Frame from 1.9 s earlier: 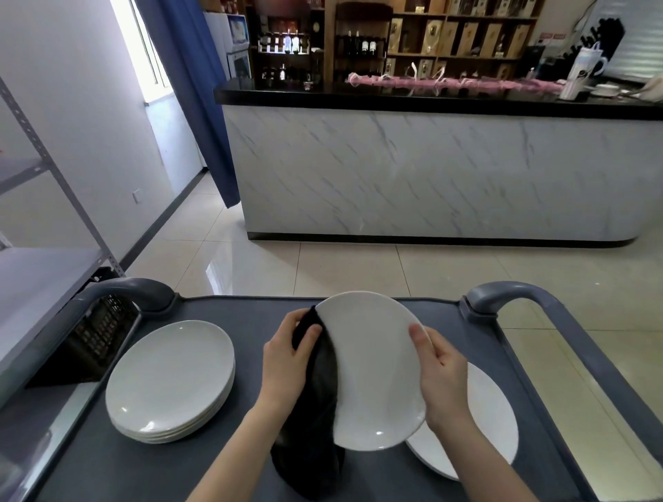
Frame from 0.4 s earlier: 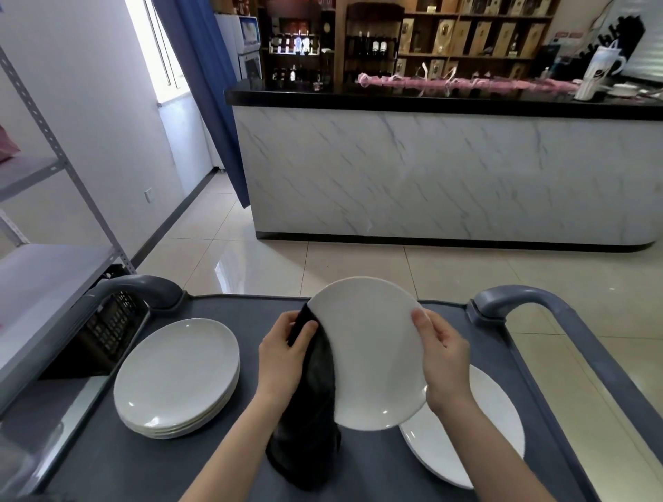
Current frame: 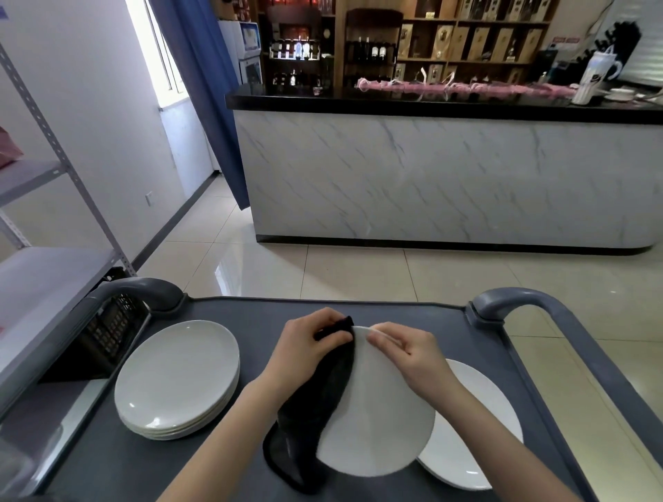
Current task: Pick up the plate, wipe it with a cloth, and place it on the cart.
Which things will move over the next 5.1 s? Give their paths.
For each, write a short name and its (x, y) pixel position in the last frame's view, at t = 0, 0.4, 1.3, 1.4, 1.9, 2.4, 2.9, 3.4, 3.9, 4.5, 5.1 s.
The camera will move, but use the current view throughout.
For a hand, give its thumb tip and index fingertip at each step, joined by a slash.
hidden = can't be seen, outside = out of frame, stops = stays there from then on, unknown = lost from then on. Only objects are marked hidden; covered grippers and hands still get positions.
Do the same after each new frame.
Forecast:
white round plate: (368, 402) (361, 353) (365, 338) (364, 355) (362, 335) (367, 377) (368, 335) (362, 327) (365, 380) (363, 330) (350, 330)
dark purple and black cloth: (309, 406) (306, 408) (320, 412) (316, 403) (316, 413) (301, 396) (316, 395) (310, 399) (297, 397) (309, 396) (304, 400)
left hand: (348, 334)/(350, 327) (309, 324)/(309, 323) (307, 322)/(308, 321) (315, 314)/(316, 311) (303, 318)/(307, 320) (330, 317)/(333, 315) (311, 306)/(314, 304) (304, 313)/(306, 311) (331, 320)/(334, 320) (305, 309)/(306, 307) (295, 317)/(290, 306)
right hand: (370, 332)/(363, 339) (417, 314)/(402, 317) (416, 307)/(404, 315) (405, 309)/(397, 319) (416, 306)/(402, 317) (376, 313)/(373, 326) (412, 295)/(403, 305) (416, 299)/(400, 311) (366, 314)/(361, 324) (408, 290)/(401, 304) (399, 303)/(394, 309)

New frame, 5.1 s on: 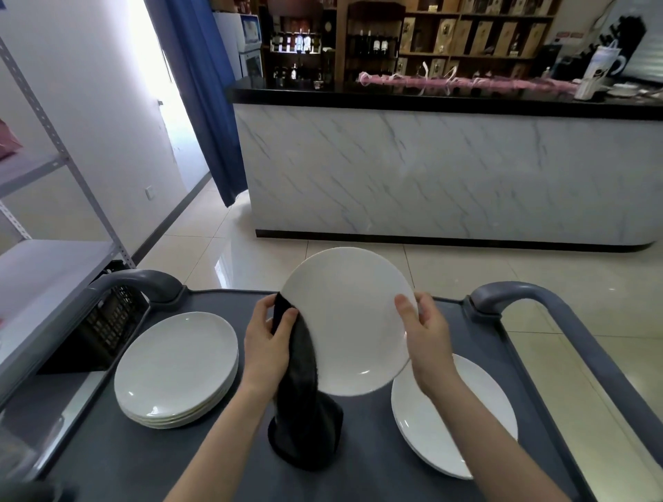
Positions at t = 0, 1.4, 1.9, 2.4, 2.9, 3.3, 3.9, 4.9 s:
white round plate: (347, 321) (350, 314) (355, 349) (339, 316) (343, 323) (352, 329) (371, 332) (373, 342)
dark purple and black cloth: (301, 389) (320, 394) (297, 393) (324, 407) (317, 405) (314, 396) (320, 341) (328, 344)
left hand: (293, 307)/(288, 297) (297, 315)/(290, 311) (301, 312)/(302, 306) (286, 319)/(286, 320) (285, 313)/(292, 316) (284, 310)/(294, 318) (365, 331)/(372, 297) (372, 323)/(379, 290)
right hand: (397, 294)/(391, 300) (403, 298)/(393, 296) (386, 295)/(378, 304) (383, 319)/(392, 295) (371, 364)/(340, 346) (359, 356)/(342, 336) (389, 328)/(374, 324) (395, 336)/(378, 329)

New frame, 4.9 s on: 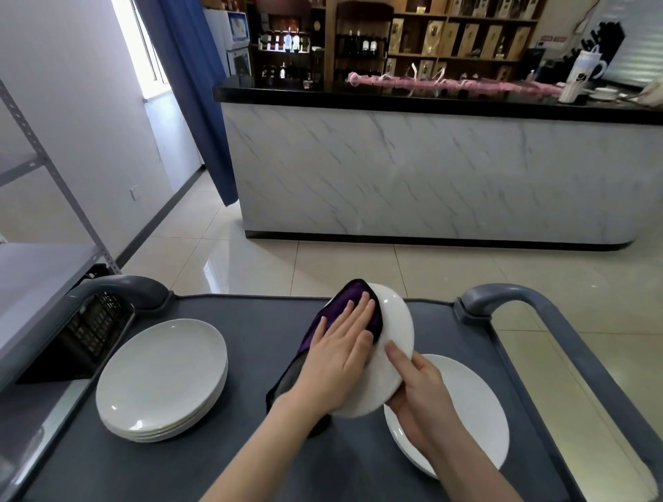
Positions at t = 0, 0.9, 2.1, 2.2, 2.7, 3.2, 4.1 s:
white round plate: (366, 350) (392, 347) (180, 362) (173, 364) (162, 370) stops
dark purple and black cloth: (319, 350) (316, 416) stops
left hand: (364, 331)/(371, 296) (361, 353)/(357, 322) (123, 385)/(108, 350) (117, 382)/(106, 349) (107, 386)/(98, 358) (105, 385)/(99, 358) (376, 380)/(379, 370)
right hand: (387, 344)/(371, 336) (406, 349)/(393, 349) (245, 358)/(252, 337) (236, 364)/(238, 346) (216, 367)/(221, 348) (214, 370)/(221, 351) (452, 389)/(450, 377)

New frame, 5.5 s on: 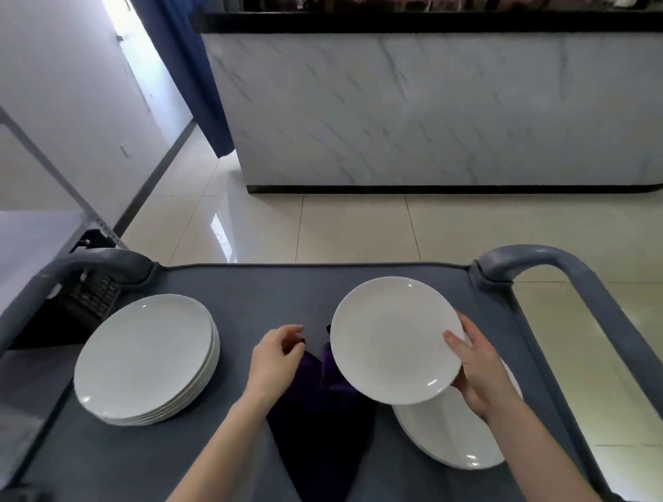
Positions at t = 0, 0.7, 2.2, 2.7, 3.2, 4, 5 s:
dark purple and black cloth: (319, 414) (299, 404) (309, 363) (316, 368) (288, 355) (293, 360) (294, 396)
white round plate: (397, 340) (369, 340) (362, 318) (368, 328) (347, 336) (349, 318) (372, 382)
left hand: (301, 344)/(303, 326) (283, 346)/(276, 345) (370, 385)/(384, 346) (342, 343)/(347, 299) (377, 345)/(378, 293) (376, 367)/(380, 306) (343, 327)/(347, 309)
right hand: (446, 332)/(447, 310) (408, 327)/(401, 316) (397, 331)/(387, 319) (416, 326)/(411, 309) (379, 335)/(369, 317) (385, 328)/(373, 310) (365, 328)/(351, 322)

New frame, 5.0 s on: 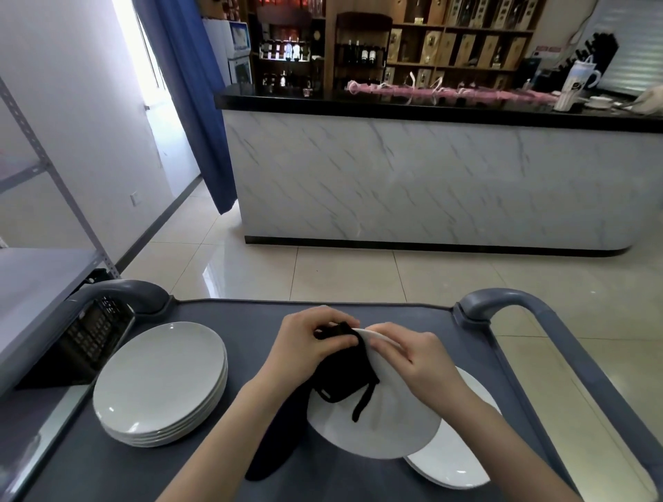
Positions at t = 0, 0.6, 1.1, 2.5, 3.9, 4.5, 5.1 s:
dark purple and black cloth: (319, 383) (305, 374) (308, 370) (303, 375) (297, 379) (301, 376) (292, 374)
white round plate: (375, 394) (362, 349) (356, 373) (356, 378) (343, 351) (347, 366) (348, 375)
left hand: (353, 339)/(357, 323) (306, 315)/(299, 341) (321, 314)/(316, 323) (323, 320)/(318, 328) (294, 325)/(289, 342) (309, 324)/(295, 340) (320, 323)/(314, 325)
right hand: (372, 337)/(360, 334) (412, 311)/(404, 304) (384, 313)/(372, 310) (377, 313)/(368, 323) (402, 320)/(385, 328) (396, 316)/(382, 318) (367, 305)/(361, 316)

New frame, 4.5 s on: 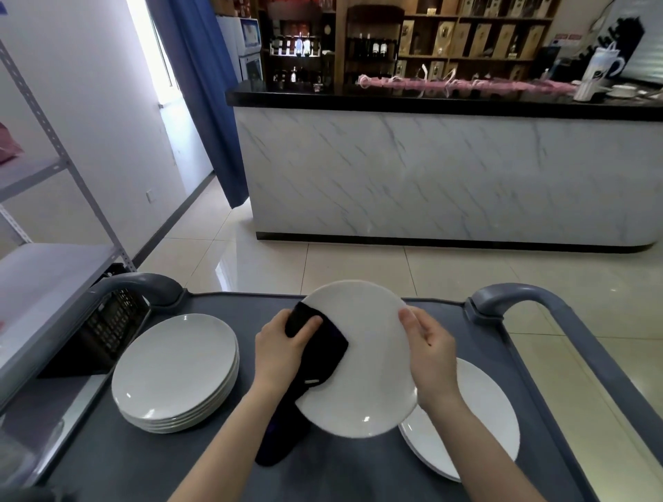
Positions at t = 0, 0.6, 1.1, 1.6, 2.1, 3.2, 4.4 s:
white round plate: (355, 358) (357, 367) (354, 321) (356, 339) (361, 365) (353, 329) (351, 318)
left hand: (317, 316)/(304, 332) (329, 315)/(322, 317) (308, 315)/(305, 327) (310, 306)/(305, 318) (319, 316)/(311, 324) (310, 310)/(304, 321) (276, 307)/(285, 324)
right hand: (405, 309)/(391, 310) (376, 298)/(370, 308) (415, 303)/(399, 304) (404, 289)/(393, 305) (378, 297)/(375, 294) (407, 289)/(393, 297) (360, 350)/(351, 335)

